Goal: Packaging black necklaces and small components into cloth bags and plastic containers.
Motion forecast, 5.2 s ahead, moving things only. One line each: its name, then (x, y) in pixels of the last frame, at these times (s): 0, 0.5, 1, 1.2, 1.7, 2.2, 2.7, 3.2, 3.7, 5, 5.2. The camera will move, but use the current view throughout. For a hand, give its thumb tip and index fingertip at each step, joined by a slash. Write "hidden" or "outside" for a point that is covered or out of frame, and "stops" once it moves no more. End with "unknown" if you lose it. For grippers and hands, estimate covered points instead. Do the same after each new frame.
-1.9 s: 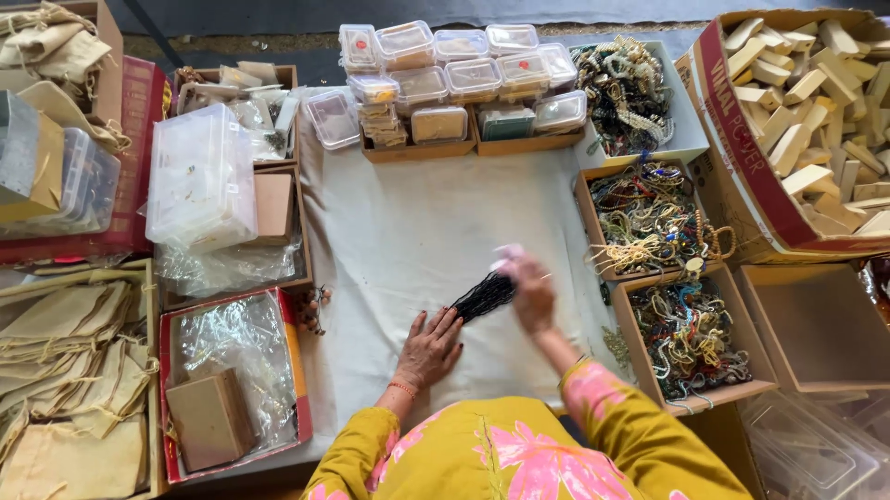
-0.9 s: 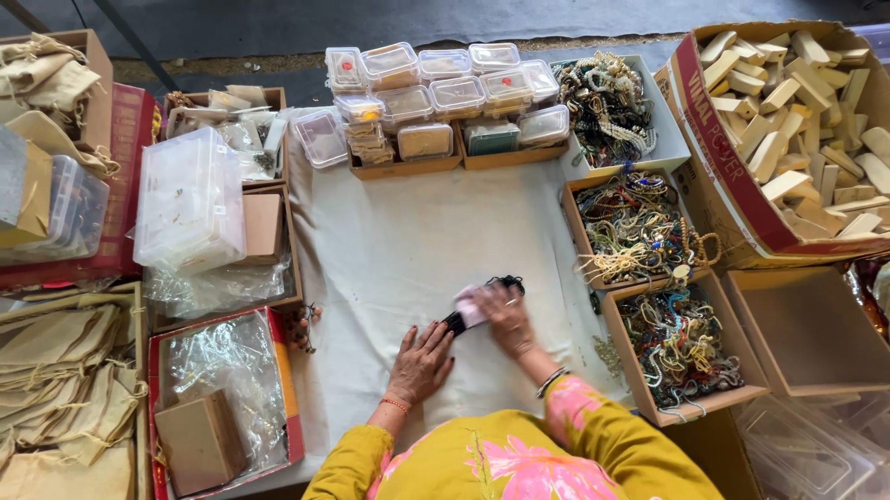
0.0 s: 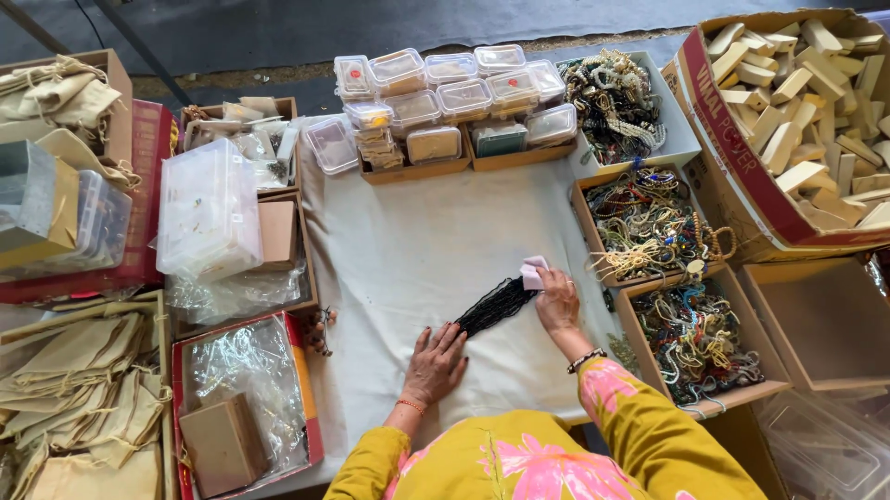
black multi-strand bead necklace: (494, 306) (486, 310) (503, 298) (484, 308) (508, 295) (485, 289) (488, 283) (479, 297) (465, 310) (489, 294) (504, 273)
small pink cloth: (534, 272) (513, 283) (457, 327) (506, 283) (535, 315) (536, 308) (443, 308) (515, 266) (475, 291) (529, 312) (531, 308)
left hand: (464, 359)/(463, 332) (463, 355)/(463, 329) (463, 359)/(460, 341) (463, 355)/(462, 328) (479, 313)/(488, 305) (450, 314)/(451, 300) (451, 353)/(454, 332) (450, 351)/(453, 330) (448, 351)/(452, 329) (458, 298)/(466, 277) (510, 246)/(525, 224)
right hand: (547, 290)/(536, 270) (529, 297)/(511, 281) (483, 331)/(464, 315) (526, 299)/(508, 279) (547, 332)/(541, 312) (544, 326)/(542, 311) (464, 321)/(449, 307) (520, 273)/(512, 258) (498, 297)/(477, 278) (538, 325)/(532, 301) (541, 329)/(533, 303)

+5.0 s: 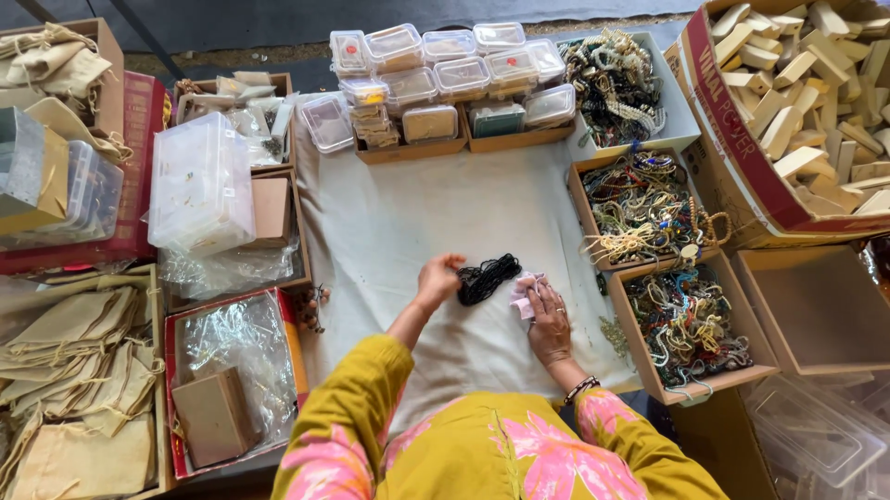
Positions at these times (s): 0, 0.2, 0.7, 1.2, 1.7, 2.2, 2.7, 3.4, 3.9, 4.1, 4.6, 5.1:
black multi-strand bead necklace: (487, 278) (500, 256) (476, 286) (481, 274) (461, 298) (469, 293) (487, 276) (487, 278) (458, 304) (494, 273) (458, 304) (470, 294)
small pink cloth: (526, 296) (527, 292) (525, 289) (455, 296) (475, 256) (497, 261) (452, 300) (447, 306) (461, 274) (459, 291) (470, 276) (507, 265)
left hand: (455, 282)/(463, 261) (506, 229)/(521, 207) (442, 321)/(445, 299) (435, 330)/(438, 318) stops
right hand: (534, 308)/(529, 284) (538, 312)/(530, 287) (531, 305)/(529, 284) (459, 318)/(436, 300) (487, 273)/(473, 259) (518, 277)/(502, 254) (464, 316)/(449, 295) (467, 320)/(446, 300) (484, 292)/(463, 276) (466, 317)/(441, 299) (487, 296)/(469, 279) (520, 287)/(504, 272)

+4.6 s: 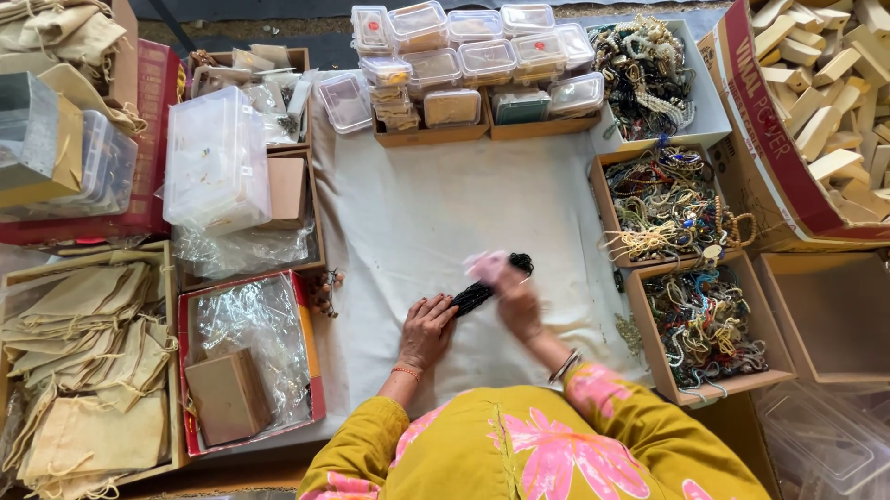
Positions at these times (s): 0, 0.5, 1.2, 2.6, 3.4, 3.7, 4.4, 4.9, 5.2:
black multi-strand bead necklace: (474, 294) (487, 285) (528, 247) (515, 274) (514, 274) (496, 286) (499, 283) (517, 269) (519, 252)
small pink cloth: (488, 267) (525, 257) (548, 285) (487, 285) (478, 289) (530, 253) (543, 260) (560, 292) (561, 292)
left hand: (453, 318)/(455, 307) (453, 319)/(455, 307) (497, 243)/(504, 240) (456, 322)/(462, 311) (456, 321)/(461, 309) (453, 321)/(462, 309) (455, 321)/(463, 310) (507, 238)/(514, 231) (502, 298)/(519, 295)
right hand: (505, 288)/(487, 270) (538, 280)/(522, 264) (560, 303)/(549, 285) (501, 295)/(486, 289) (482, 308)/(467, 298) (536, 266)/(528, 259) (552, 268)/(541, 260) (563, 303)/(566, 295) (563, 304)/(566, 295)

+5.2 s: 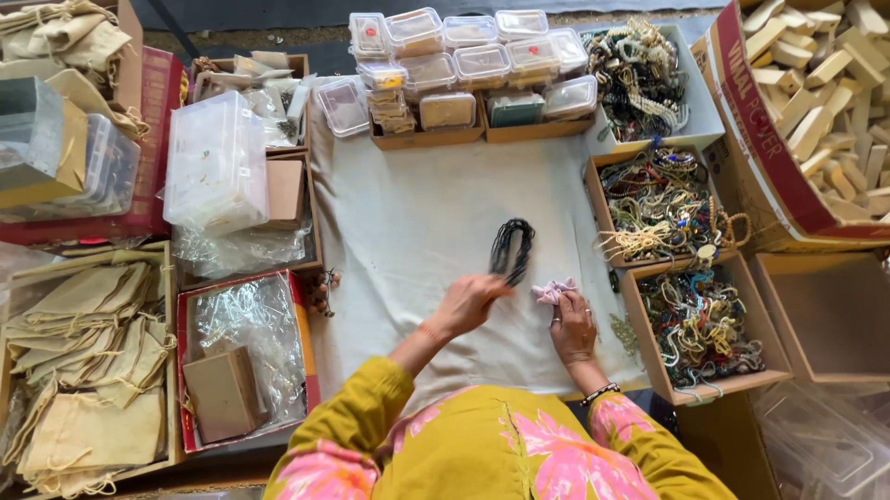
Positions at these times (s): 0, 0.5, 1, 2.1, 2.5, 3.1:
black multi-strand bead necklace: (510, 251) (506, 261) (499, 274) (488, 289) (489, 288) (499, 281)
small pink cloth: (553, 292) (481, 277) (559, 254) (511, 249) (498, 270) (555, 265)
left hand: (494, 296)/(510, 294) (472, 326)/(476, 308) (463, 316)/(463, 310) stops
right hand: (556, 304)/(558, 295) (484, 293)/(478, 284) (564, 262)/(564, 259) (523, 268)/(511, 250) (517, 288)/(497, 275) (545, 289)/(549, 261)

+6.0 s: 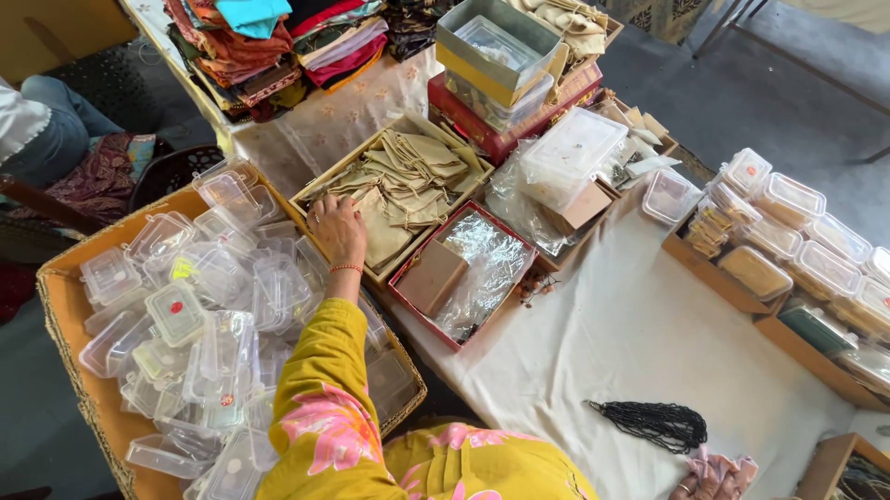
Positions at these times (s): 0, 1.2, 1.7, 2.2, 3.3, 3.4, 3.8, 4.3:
small pink cloth: (723, 469) (708, 487) (714, 495) stops
beige drawstring cloth pouch: (364, 222) (555, 369) (575, 359) (620, 398) (634, 401) (622, 379) (622, 391) (623, 379)
left hand: (359, 214)/(352, 203) (550, 412)/(556, 400) (561, 358)/(559, 353) (607, 389)/(609, 384) (624, 385)/(628, 378) (625, 394)/(630, 388) (599, 350)/(600, 334) (591, 348)/(603, 362)
right hand: (713, 463)/(711, 460) (677, 495)/(699, 481) (677, 497)/(699, 484) (624, 434)/(642, 415) (608, 417)/(613, 402) (606, 421)/(614, 408) (613, 422)/(617, 410) (666, 439)/(644, 415)

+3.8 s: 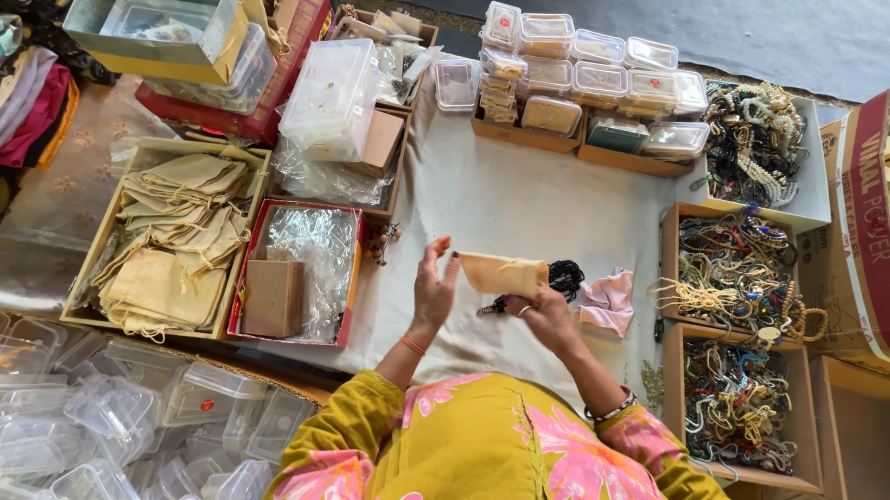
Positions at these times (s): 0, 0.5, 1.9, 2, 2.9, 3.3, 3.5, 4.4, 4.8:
beige drawstring cloth pouch: (502, 275) (495, 267) (510, 277) (510, 276) (502, 273) (508, 282) (508, 285) (481, 288) (476, 293)
small clear plastic zip bag: hidden hidden (536, 270) (540, 272) (528, 290) (534, 286) (569, 267) (556, 295) (489, 303)
left hand: (461, 258)/(456, 242) (456, 259)/(476, 260) (498, 287)/(495, 290) (498, 285)/(495, 288) (501, 283)/(501, 285) (503, 283)/(501, 285) (499, 282)/(499, 285) (520, 307)/(513, 268) (471, 306)/(476, 302)
right hand: (509, 305)/(507, 292) (546, 295)/(524, 285) (540, 289)/(554, 268) (539, 287)/(552, 269) (524, 296)/(542, 290) (530, 287)/(533, 275) (583, 276)/(575, 269) (578, 301)/(568, 297) (511, 310)/(500, 309)

